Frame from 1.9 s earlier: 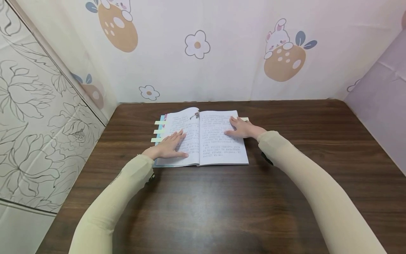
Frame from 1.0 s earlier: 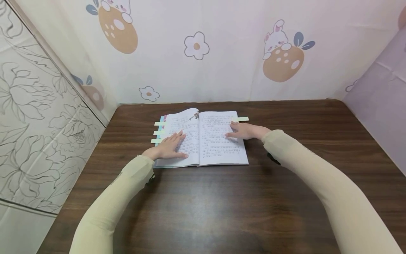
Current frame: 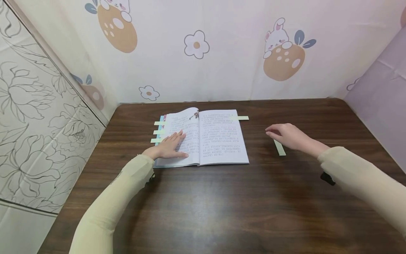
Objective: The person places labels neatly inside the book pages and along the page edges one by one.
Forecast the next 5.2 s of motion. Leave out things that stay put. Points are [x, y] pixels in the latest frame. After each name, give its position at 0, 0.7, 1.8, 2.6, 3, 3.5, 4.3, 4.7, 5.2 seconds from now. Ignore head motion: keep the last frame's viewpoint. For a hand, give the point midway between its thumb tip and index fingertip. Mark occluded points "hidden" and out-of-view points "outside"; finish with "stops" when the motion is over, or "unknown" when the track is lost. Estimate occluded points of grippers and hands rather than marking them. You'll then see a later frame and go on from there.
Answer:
right hand: [274, 133] [283, 142] [285, 151] [286, 150] [286, 150] [287, 150] [287, 150] [286, 148] [288, 142]

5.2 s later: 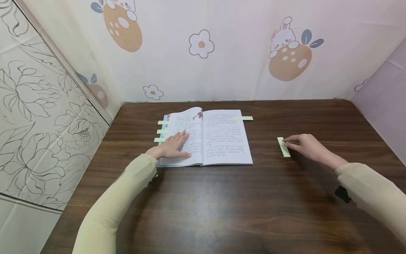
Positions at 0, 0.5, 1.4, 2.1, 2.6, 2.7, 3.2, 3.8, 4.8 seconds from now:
pale green sticky label: [283, 144] [283, 142] [286, 140] [287, 137] [292, 130] [291, 130] [283, 127] [270, 121] [252, 116]
right hand: [293, 143] [296, 140] [301, 136] [304, 133] [310, 128] [309, 127] [300, 126] [289, 121] [268, 113]

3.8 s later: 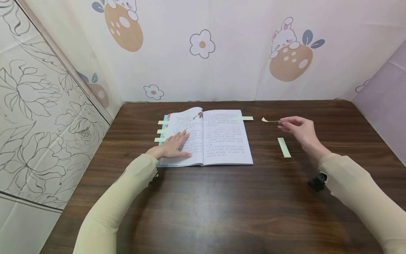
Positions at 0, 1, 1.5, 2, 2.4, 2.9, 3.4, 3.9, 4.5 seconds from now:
pale green sticky label: [271, 121] [253, 116] [245, 120] [245, 123] [244, 124] [244, 125] [245, 126] [244, 126] [248, 127]
right hand: [290, 122] [269, 113] [262, 116] [260, 119] [259, 120] [257, 121] [261, 120] [253, 123] [243, 131]

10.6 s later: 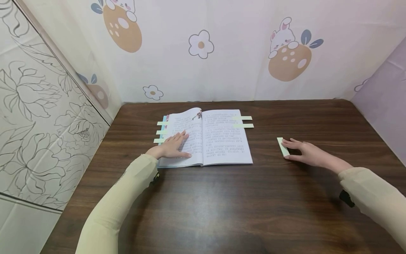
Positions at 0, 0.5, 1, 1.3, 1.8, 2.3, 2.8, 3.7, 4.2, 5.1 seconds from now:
pale green sticky label: [283, 147] [283, 147] [282, 147] [282, 146] [282, 144] [282, 143] [283, 139] [285, 134] [279, 132] [267, 124]
right hand: [291, 151] [292, 151] [292, 147] [294, 146] [296, 144] [297, 141] [300, 136] [304, 130] [298, 129] [287, 126]

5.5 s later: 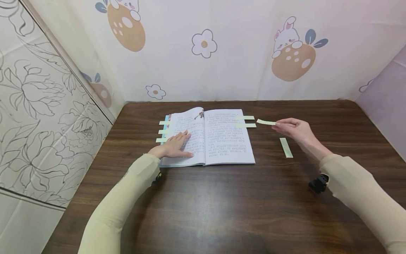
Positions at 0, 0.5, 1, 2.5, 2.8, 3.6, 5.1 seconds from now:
pale green sticky label: [267, 123] [258, 124] [252, 127] [247, 132] [248, 133] hidden [251, 134]
right hand: [285, 124] [274, 123] [268, 125] [261, 130] [265, 128] [248, 137] [241, 145]

